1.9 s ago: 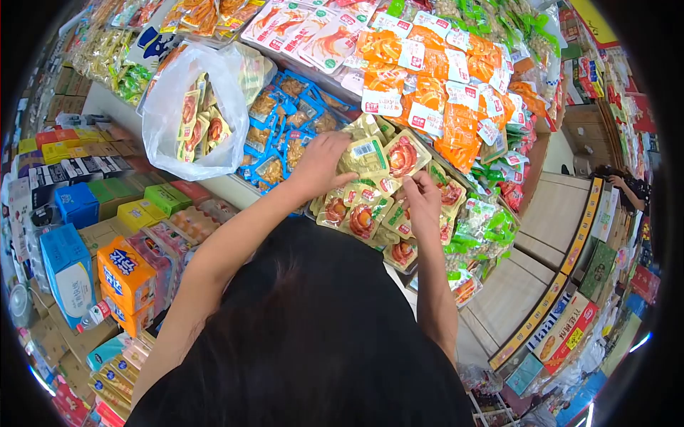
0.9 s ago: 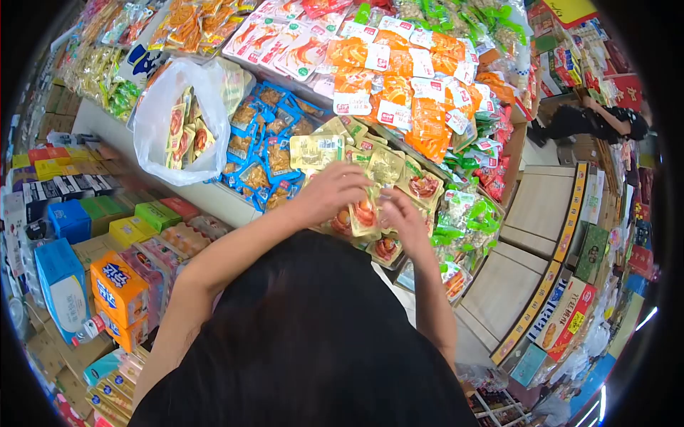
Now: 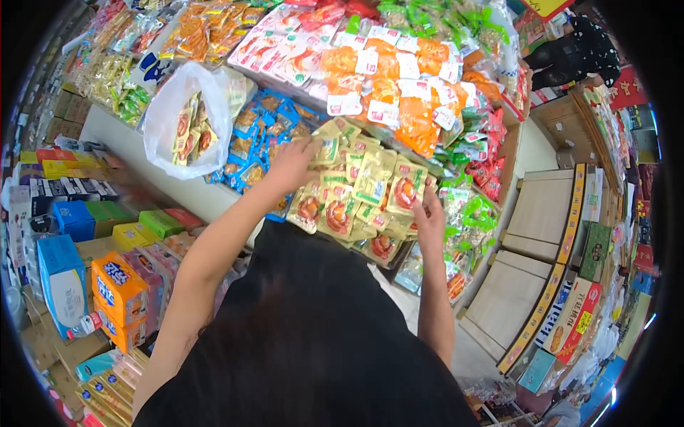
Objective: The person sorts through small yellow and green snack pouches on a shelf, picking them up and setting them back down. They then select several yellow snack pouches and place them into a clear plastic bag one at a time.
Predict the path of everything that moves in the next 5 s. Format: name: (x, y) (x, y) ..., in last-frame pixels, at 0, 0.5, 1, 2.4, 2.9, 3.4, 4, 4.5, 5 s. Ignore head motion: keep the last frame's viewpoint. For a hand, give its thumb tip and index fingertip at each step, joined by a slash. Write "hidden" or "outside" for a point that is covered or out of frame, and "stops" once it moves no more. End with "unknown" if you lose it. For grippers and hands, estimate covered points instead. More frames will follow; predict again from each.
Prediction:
yellow snack pouch: (324, 149) (325, 147) (333, 136) (331, 144) stops
left hand: (314, 173)/(319, 140) (316, 142)/(316, 135) (328, 143)/(323, 121) (201, 140)/(207, 141) (202, 151)/(206, 126) (198, 130)/(200, 123) (191, 133)/(192, 120) (171, 130)/(174, 127) (181, 122)/(183, 117)
right hand: (414, 203)/(425, 188) (416, 220)/(423, 207) (386, 213)/(393, 195) (345, 195)/(336, 203) (263, 181)/(267, 181) (270, 186)/(272, 186) stops

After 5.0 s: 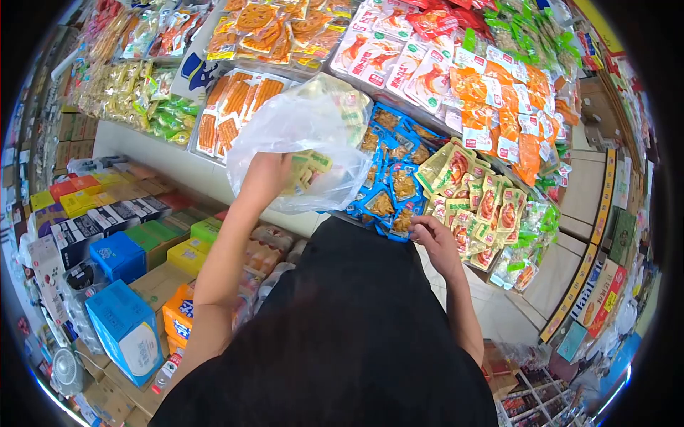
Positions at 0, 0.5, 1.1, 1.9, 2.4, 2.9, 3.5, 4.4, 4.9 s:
clear plastic bag: (299, 152) (290, 156) (276, 150) (402, 191) stops
yellow snack pouch: hidden hidden hidden (437, 210) (497, 249) (515, 230) (508, 220) (517, 206) (507, 208)
yellow snack pouch: hidden hidden hidden (414, 194) (493, 224) (460, 216) (477, 220) (465, 189) (466, 188)
left hand: (290, 152)/(286, 144) (297, 164)/(295, 142) (283, 167)/(283, 153) (414, 222)/(407, 206) (494, 229)/(490, 217) (457, 215)/(451, 202) (474, 216)/(469, 205) (466, 200)/(460, 197) (464, 193)/(458, 189)
right hand: (418, 226)/(413, 222) (415, 235)/(413, 231) (422, 236)/(418, 231) (493, 258)/(489, 247) (503, 253)/(500, 240) (528, 231)/(529, 222) (518, 225)/(516, 216) (505, 224)/(510, 219) (509, 225)/(516, 211)

